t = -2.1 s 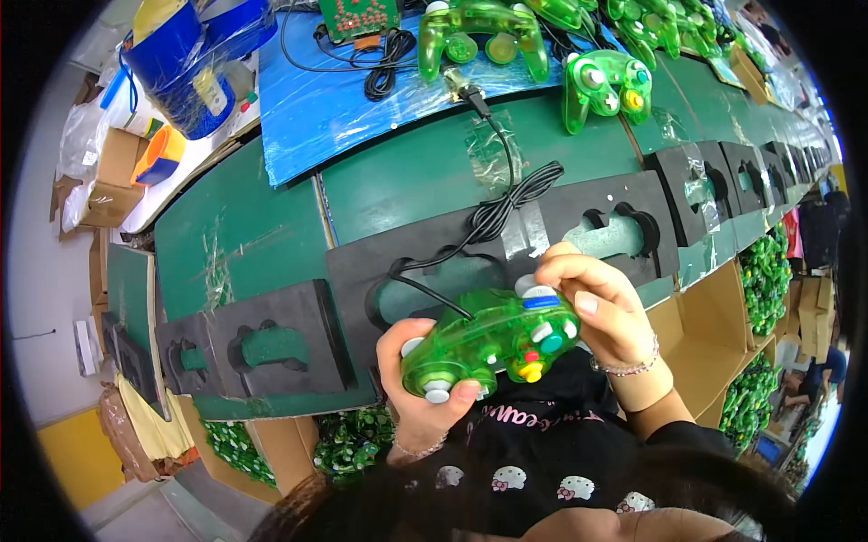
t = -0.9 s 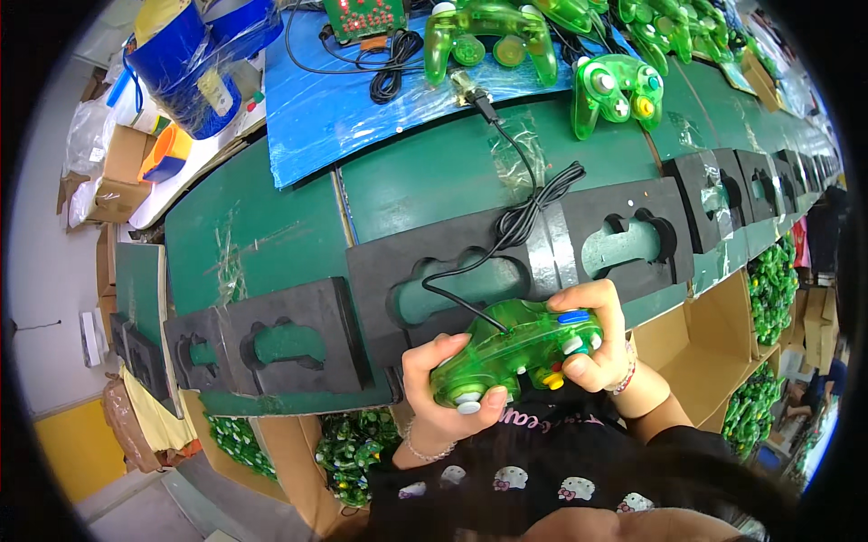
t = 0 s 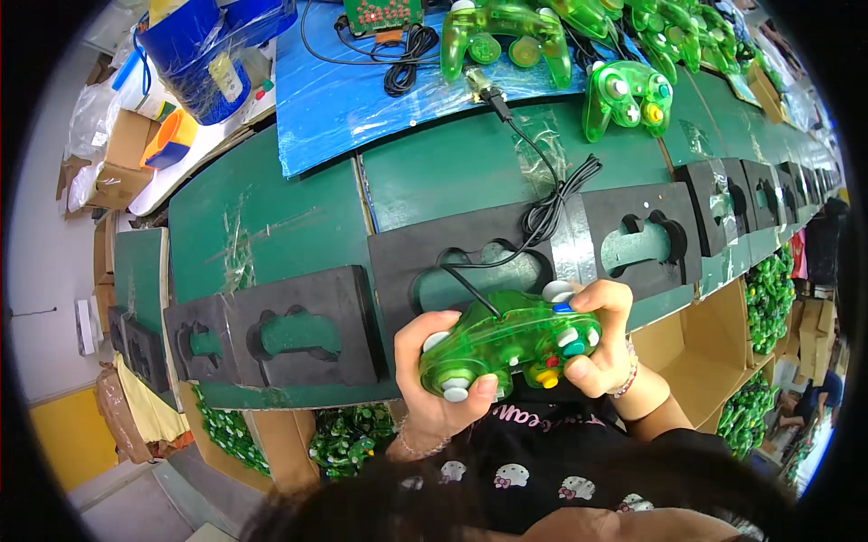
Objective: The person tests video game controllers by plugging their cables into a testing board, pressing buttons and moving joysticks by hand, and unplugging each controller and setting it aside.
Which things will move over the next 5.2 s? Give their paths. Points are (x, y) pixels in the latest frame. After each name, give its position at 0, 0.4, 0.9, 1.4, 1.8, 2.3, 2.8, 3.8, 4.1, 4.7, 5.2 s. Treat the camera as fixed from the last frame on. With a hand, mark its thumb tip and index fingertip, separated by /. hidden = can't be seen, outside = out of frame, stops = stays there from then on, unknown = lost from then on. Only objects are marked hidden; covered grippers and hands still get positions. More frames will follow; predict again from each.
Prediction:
translucent green game controller: (509, 341) (512, 341) (514, 352) (501, 349) (501, 346) (506, 348) (509, 344) (519, 349) (509, 348) (470, 337) (486, 326)
left hand: (497, 382)/(439, 318) (519, 397)/(435, 315) (530, 404)/(447, 335) (513, 403)/(429, 332) (513, 400)/(431, 333) (506, 394)/(438, 334) (526, 400)/(447, 355) (497, 411)/(438, 315) (489, 407)/(438, 314) (471, 359)/(411, 307) (488, 355)/(423, 296)
right hand: (560, 384)/(572, 299) (578, 342)/(564, 287) (574, 330)/(551, 282) (547, 361)/(535, 278) (577, 338)/(534, 273) (561, 350)/(543, 287) (530, 367)/(542, 258) (548, 406)/(574, 283) (544, 394)/(573, 276) (509, 389)/(507, 288) (526, 375)/(518, 263)

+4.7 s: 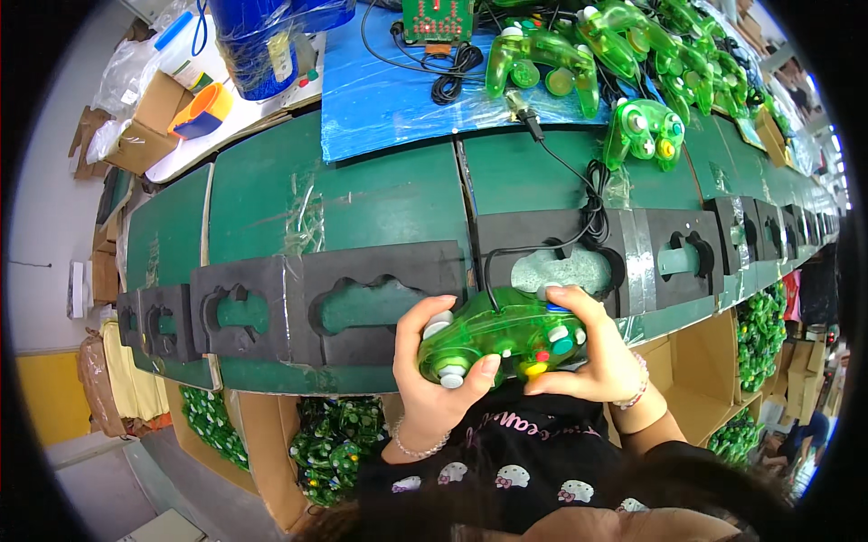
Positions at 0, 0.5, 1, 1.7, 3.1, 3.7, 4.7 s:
translucent green game controller: (502, 335) (517, 327) (518, 324) (523, 311) (662, 378) hidden hidden
translucent green game controller: (644, 129) (644, 129) (644, 129) (644, 129) (644, 129) (644, 129) (665, 182)
left hand: (500, 358)/(445, 301) (516, 356)/(458, 292) (522, 353)/(458, 283) (520, 338)/(461, 269) (586, 367)/(593, 317) (580, 351)/(588, 319) (512, 369)/(513, 335)
right hand: (532, 391)/(544, 289) (549, 379)/(552, 268) (553, 381)/(554, 269) (552, 174)/(563, 152) (674, 390)/(679, 357) (619, 365)/(618, 356) (666, 203)/(672, 133)

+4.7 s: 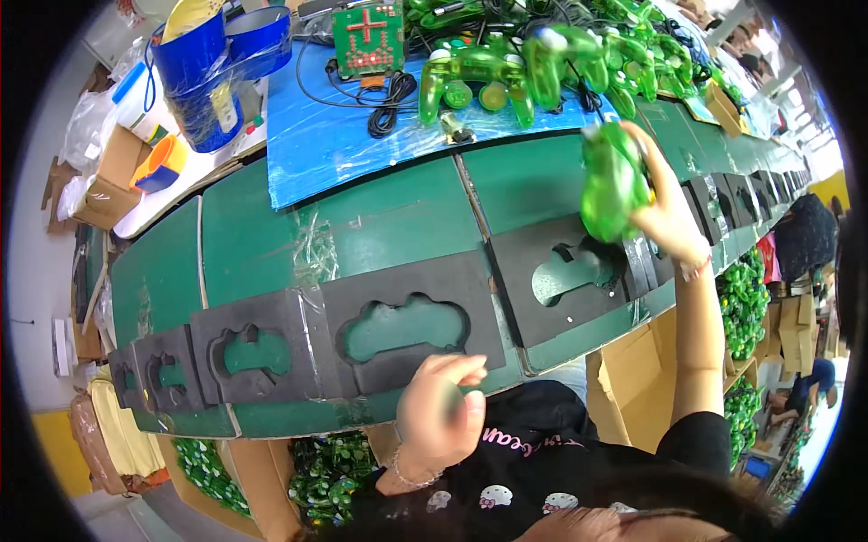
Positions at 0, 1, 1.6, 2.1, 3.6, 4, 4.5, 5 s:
translucent green game controller: (610, 180) (542, 265) (556, 268) (575, 271) (608, 280) (625, 250) (634, 277) (634, 277)
translucent green game controller: (563, 57) (566, 94) (603, 87) (600, 56) (469, 362) (449, 404) (514, 470) (470, 423)
left hand: (476, 388)/(474, 356) (520, 322)/(476, 263) (536, 327)/(499, 268) (556, 325)/(521, 262) (429, 389)/(409, 325) (358, 434)/(372, 346) (447, 486)/(475, 415) (412, 440)/(426, 362)
right hand: (615, 200)/(614, 130) (576, 114)/(567, 62) (622, 89)/(623, 46) (624, 58)/(630, 27) (546, 353)/(530, 296) (609, 293)/(601, 233) (462, 225)/(476, 194) (471, 171)/(483, 139)

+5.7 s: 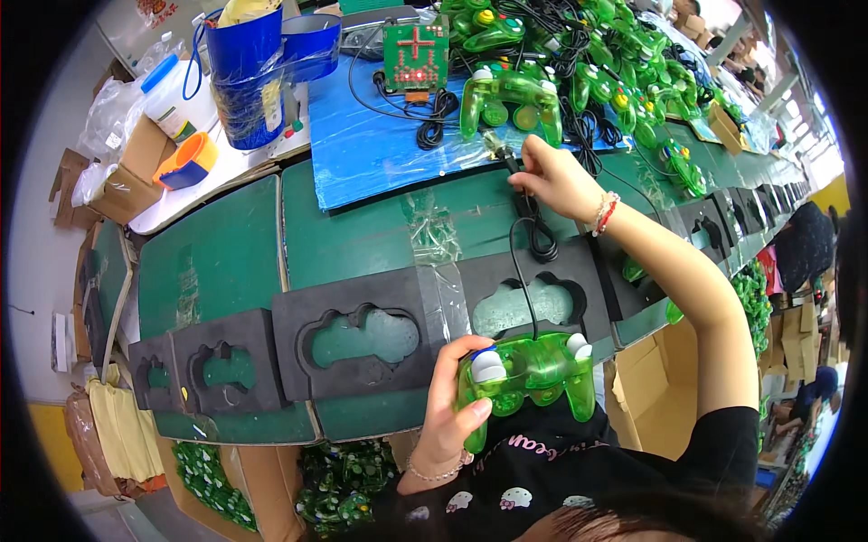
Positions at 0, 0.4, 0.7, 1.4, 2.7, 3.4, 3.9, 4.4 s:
translucent green game controller: (526, 375) (516, 356) (520, 331) (545, 320) (535, 324) (541, 322) (546, 317) (549, 317)
left hand: (487, 404)/(480, 336) (463, 397)/(445, 325) (513, 383)/(468, 321) (509, 352)/(485, 284) (469, 341)/(482, 316) (483, 335)/(489, 308) (472, 326)/(475, 292) (482, 330)/(488, 295)
right hand: (513, 181)/(534, 168) (529, 184)/(544, 171) (567, 341)/(567, 268) (608, 294)/(568, 259) (581, 319)/(563, 284) (601, 302)/(566, 286) (592, 333)/(587, 275) (607, 316)/(589, 281)

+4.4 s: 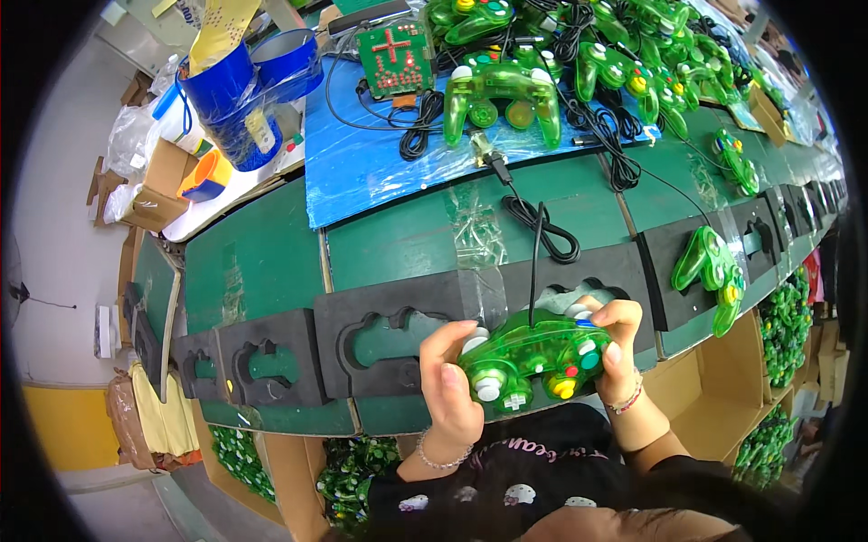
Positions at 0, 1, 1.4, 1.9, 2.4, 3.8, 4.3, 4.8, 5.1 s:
translucent green game controller: (532, 355) (555, 350) (540, 369) (524, 386) (531, 351) (523, 340) (542, 338) (540, 351) (548, 355)
left hand: (444, 367)/(466, 324) (481, 365)/(499, 319) (455, 409)/(478, 351) (477, 457)/(476, 388) (543, 403)/(458, 343) (513, 360)/(462, 312) (525, 373)/(477, 303) (507, 368)/(492, 314) (516, 378)/(503, 317)
right hand: (606, 356)/(593, 310) (591, 369)/(588, 306) (586, 392)/(569, 316) (540, 417)/(554, 282) (561, 403)/(574, 270) (558, 380)/(571, 272) (579, 368)/(591, 277) (578, 393)/(605, 306) (590, 393)/(618, 308)

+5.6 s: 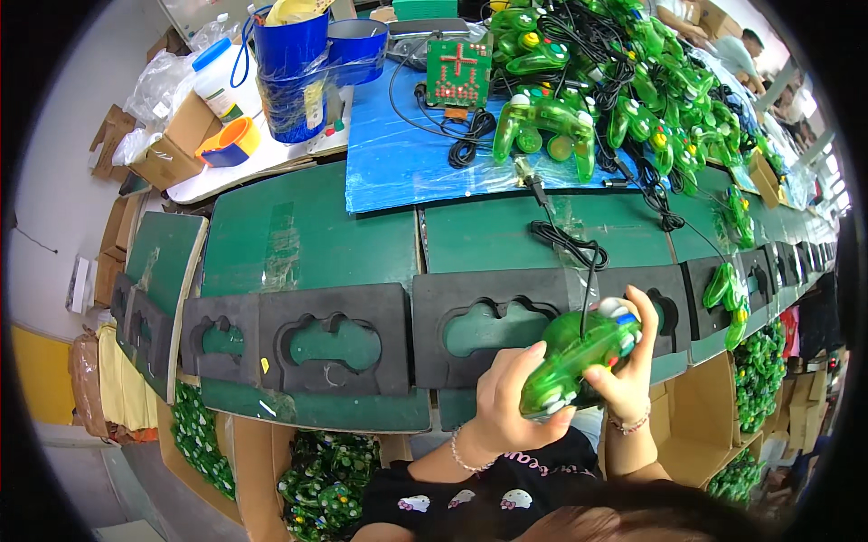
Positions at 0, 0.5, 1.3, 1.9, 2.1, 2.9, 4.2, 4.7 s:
translucent green game controller: (726, 297) (726, 297) (726, 297) (726, 297) (726, 297) (726, 297) (711, 355) (603, 411)
translucent green game controller: (580, 355) (569, 362) (555, 348) (562, 349) (576, 365) (631, 425) hidden hidden
left hand: (566, 402)/(527, 337) (562, 399)/(522, 363) (538, 373)/(498, 318) (545, 373)/(499, 315) (557, 378)/(516, 319) (542, 357)/(540, 336) (615, 435)/(578, 331) (554, 414)/(557, 367)
right hand: (579, 378)/(622, 293) (571, 392)/(604, 291) (532, 212)/(545, 224) (619, 293)/(605, 269) (598, 363)/(599, 297) (639, 421)/(649, 427) (695, 393)/(695, 337) (620, 220)/(639, 225)

